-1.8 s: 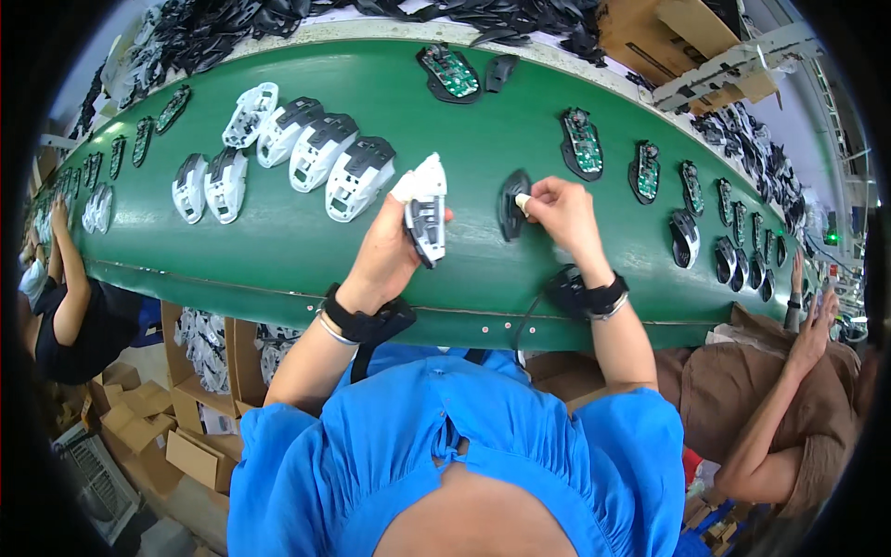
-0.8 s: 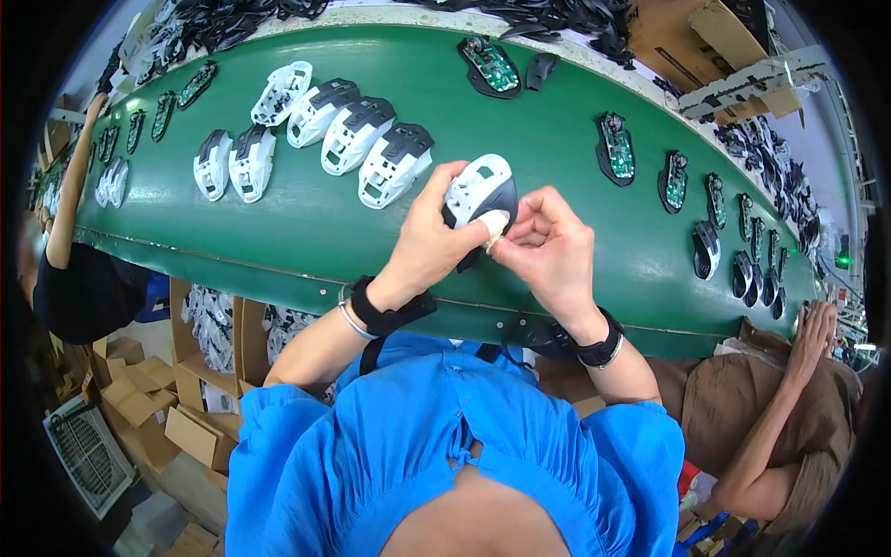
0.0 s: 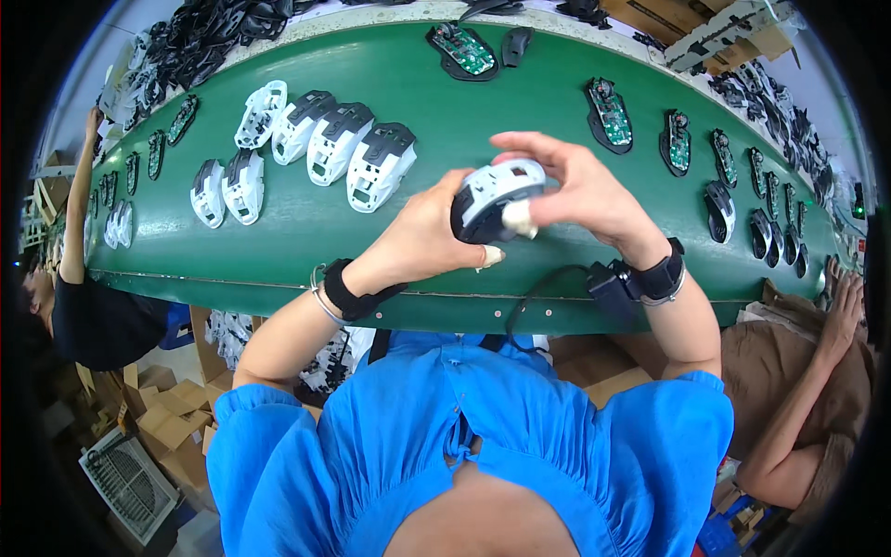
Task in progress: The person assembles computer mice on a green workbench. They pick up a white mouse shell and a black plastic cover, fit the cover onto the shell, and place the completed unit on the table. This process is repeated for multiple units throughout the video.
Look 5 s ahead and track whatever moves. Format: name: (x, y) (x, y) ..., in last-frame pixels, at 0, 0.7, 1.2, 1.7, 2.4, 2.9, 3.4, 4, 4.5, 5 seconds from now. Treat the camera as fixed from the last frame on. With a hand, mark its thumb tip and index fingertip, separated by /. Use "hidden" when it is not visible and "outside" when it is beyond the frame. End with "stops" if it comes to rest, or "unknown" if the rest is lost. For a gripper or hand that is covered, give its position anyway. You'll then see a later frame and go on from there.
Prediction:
white mouse shell: (498, 195) (682, 204) stops
white mouse shell: (380, 166) (388, 154) (405, 173) (407, 158) (401, 157) (386, 155) (408, 182) (398, 161) (377, 142) (348, 145)
black plastic cover: (490, 223) (676, 211) stops
black plastic cover: hidden hidden outside (493, 89) (446, 122) (429, 130) (454, 219) (422, 219) (384, 180) (369, 177)
black plastic cover: (515, 46) (515, 46) (515, 46) (515, 46) (515, 46) (515, 46) (515, 46) (515, 46) (529, 50) (395, 146)
left hand: (492, 254)/(480, 180) (408, 187)/(382, 118) (415, 222)/(414, 147) (393, 129)/(408, 116) (393, 110)/(406, 101) (389, 107)/(405, 98) (424, 254)/(424, 163) (387, 164)/(424, 142) (376, 129)/(412, 123) (343, 110)/(403, 105)
right hand: (517, 207)/(496, 161) (668, 184)/(691, 161) (477, 8)/(469, 1) (518, 124)/(514, 81) (458, 174)/(458, 148) (436, 175)/(436, 131) (457, 219)/(453, 143) (416, 246)/(386, 177) (537, 49)/(549, 39) (405, 151)/(427, 133)

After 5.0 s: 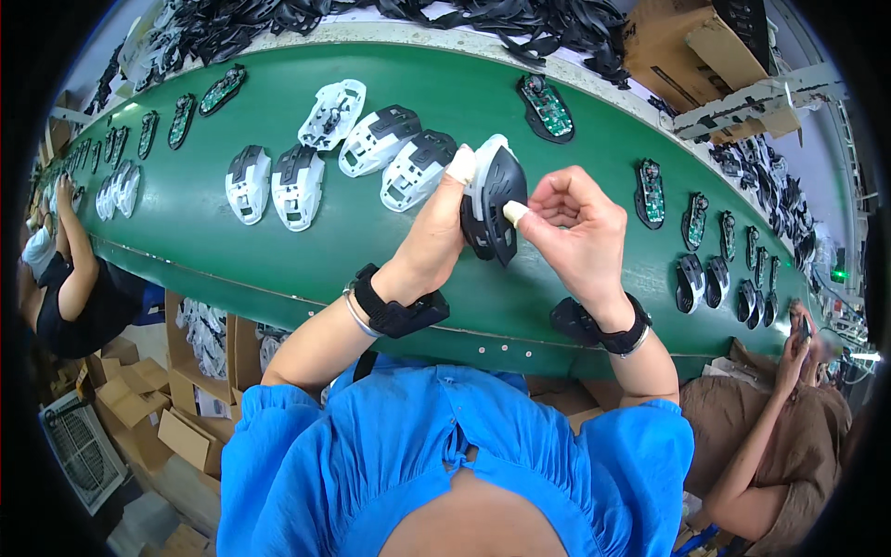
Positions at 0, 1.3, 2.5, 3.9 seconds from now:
white mouse shell: (484, 198) (501, 230) (626, 240) (633, 252)
white mouse shell: (418, 170) (418, 170) (418, 170) (441, 166)
white mouse shell: (333, 114) (333, 114) (335, 106) (232, 130)
black plastic cover: (505, 202) (501, 251) (618, 244) (623, 256)
left hand: (461, 152)/(503, 158) (486, 279)/(484, 211) (374, 137)/(369, 85) (434, 185)/(416, 129)
right hand: (513, 208)/(537, 199) (509, 252)/(496, 193) (601, 251)/(637, 220) (487, 223)/(508, 209)

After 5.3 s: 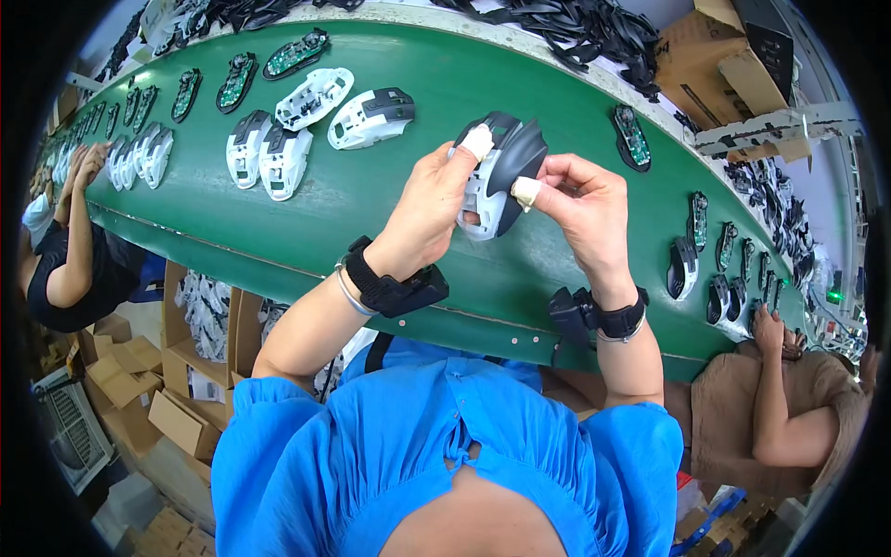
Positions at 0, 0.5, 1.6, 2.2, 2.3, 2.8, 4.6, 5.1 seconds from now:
white mouse shell: (490, 177) (489, 158) (426, 119) (388, 128) (402, 117) (412, 139) (501, 194) (524, 226)
black plastic cover: (519, 164) (529, 163) (429, 157) (400, 186) (411, 170) (425, 188) hidden hidden
black plastic cover: hidden hidden hidden outside (500, 31) (455, 150) (491, 228) (508, 244)
left hand: (472, 138)/(497, 147) (510, 221)/(492, 153) (424, 124)/(463, 128) (403, 137)/(427, 131) (395, 119)/(431, 122) (408, 116)/(461, 123) (473, 260)/(477, 216) (485, 262)/(501, 207)
right hand: (517, 189)/(526, 178) (516, 195)/(517, 167) (455, 137)/(444, 76) outside (511, 27)/(499, 10) (474, 157)/(474, 132) (504, 234)/(491, 183) (535, 247)/(539, 205)

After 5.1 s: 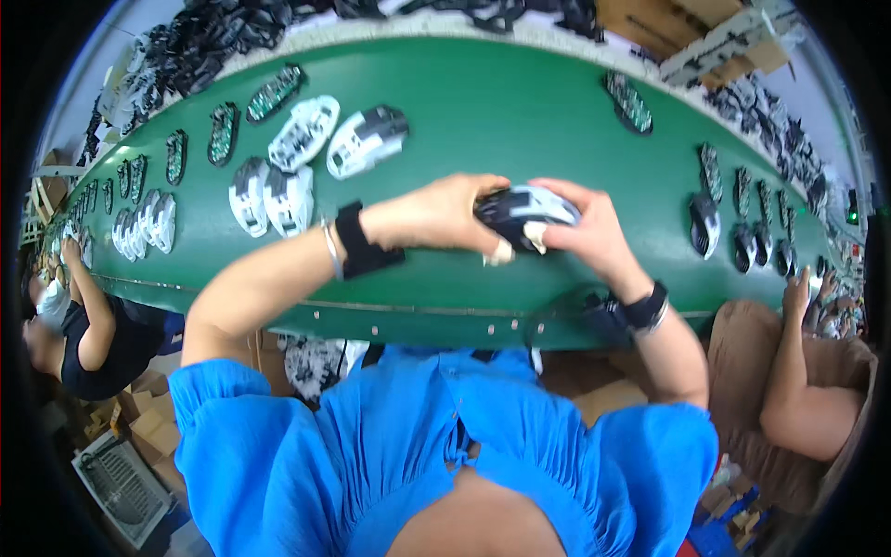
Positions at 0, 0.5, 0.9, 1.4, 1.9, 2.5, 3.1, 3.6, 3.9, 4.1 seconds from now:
white mouse shell: (526, 213) (624, 189) stops
white mouse shell: (366, 141) (404, 161) (410, 207) (390, 196) (388, 189) (377, 150) (367, 225) (366, 209) (346, 215) (340, 211)
black plastic cover: (518, 231) (628, 202) stops
black plastic cover: hidden (501, 27) (533, 138) (504, 172) (410, 174) (410, 139) (372, 251) (346, 244) (337, 241) (329, 239)
black plastic cover: hidden hidden hidden hidden hidden hidden hidden (344, 2) (383, 4) (443, 161)
left hand: (500, 254)/(505, 197) (404, 192)/(393, 133) (406, 233)/(398, 180) (375, 176)/(392, 168) (358, 146)/(405, 142) (401, 226)/(388, 157) (357, 281)/(368, 198) (368, 206)/(392, 174) (341, 206)/(373, 180) (327, 199)/(362, 185)
right hand: (546, 229)/(542, 186) (529, 55)/(525, 26) (539, 112)/(537, 116) (508, 166)/(510, 160) (412, 198)/(416, 160) (404, 183)/(418, 117) (385, 275)/(353, 192) (350, 10)/outside outside/(392, 3) (458, 155)/(460, 156)

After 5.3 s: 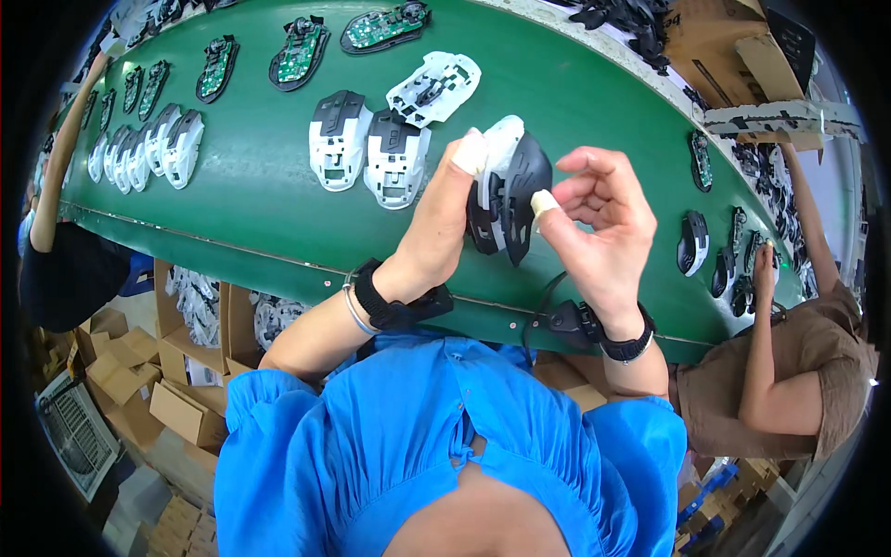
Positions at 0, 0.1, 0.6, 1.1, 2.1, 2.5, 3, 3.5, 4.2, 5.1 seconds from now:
white mouse shell: (494, 184) (493, 182) (490, 165) (476, 163) (500, 168) (519, 234) (531, 230) (647, 197) (650, 213) (650, 213)
white mouse shell: (433, 88) (433, 88) (433, 88) (433, 88) (433, 88) (433, 88) (433, 88) (433, 88) (433, 88) (409, 130)
white mouse shell: (397, 159) (397, 159) (397, 159) (397, 159) (397, 159) (397, 159) (397, 159) (403, 155) (260, 130) (260, 130)
white mouse shell: (338, 139) (338, 139) (338, 139) (338, 139) (338, 139) (338, 139) (338, 139) (335, 134) (218, 147) (218, 147)
black plastic cover: (477, 216) (474, 214) (468, 185) (456, 201) hidden hidden hidden hidden hidden hidden
black plastic cover: (525, 195) (533, 193) (513, 161) (503, 171) (507, 197) (510, 255) (525, 251) (637, 200) hidden (640, 217)
black plastic cover: hidden hidden hidden hidden hidden hidden hidden hidden outside (542, 136)
left hand: (471, 136)/(507, 137) (465, 129)/(506, 135) (503, 171)/(489, 127) (450, 139)/(470, 120) (492, 216)/(492, 127) (488, 289)/(495, 236) (475, 277)/(486, 228) (419, 225)/(454, 158) (367, 172)/(377, 77) (398, 130)/(384, 87)
right hand: (543, 199)/(562, 159) (545, 199)/(566, 160) (524, 185)/(545, 160) (518, 181)/(537, 165) (541, 174)/(525, 125) (517, 265)/(513, 208) (525, 264)/(527, 207) (640, 212)/(674, 196) outside (537, 141)/(547, 145)

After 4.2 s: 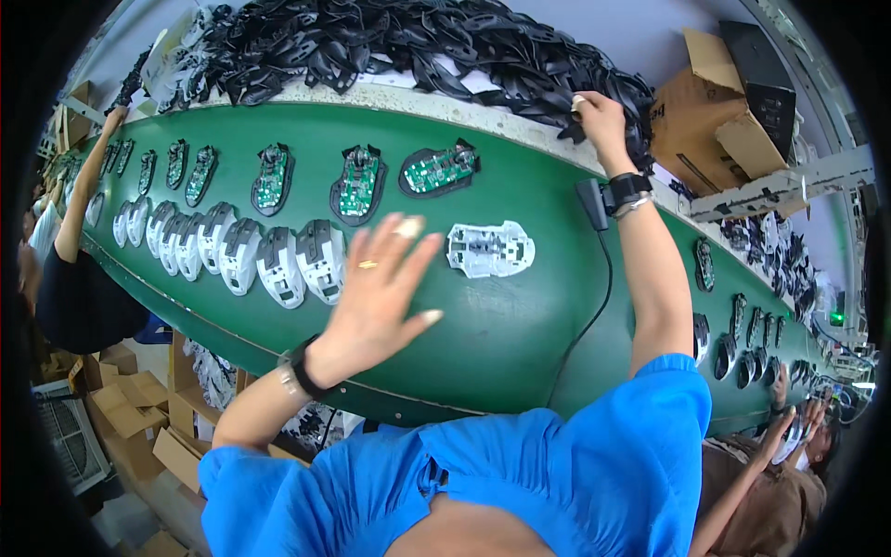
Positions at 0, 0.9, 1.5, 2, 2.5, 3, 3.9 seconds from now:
white mouse shell: (490, 249) (459, 277) (450, 284) (454, 324) (436, 310) (436, 307) (399, 485)
black plastic cover: (574, 125) (565, 272) (545, 280) (565, 291) (474, 303) (470, 299) (418, 500)
left hand: (425, 314)/(437, 239) (448, 275)/(434, 232) (437, 275)/(421, 221) (462, 332)/(468, 288) (418, 259)/(451, 251) (422, 272)/(445, 256) (405, 493)/(414, 426)
right hand: (576, 102)/(570, 98) (561, 276)/(568, 278) (545, 292)/(548, 287) (577, 294)/(580, 286) (468, 330)/(483, 309) (458, 332)/(468, 297) (422, 501)/(406, 432)

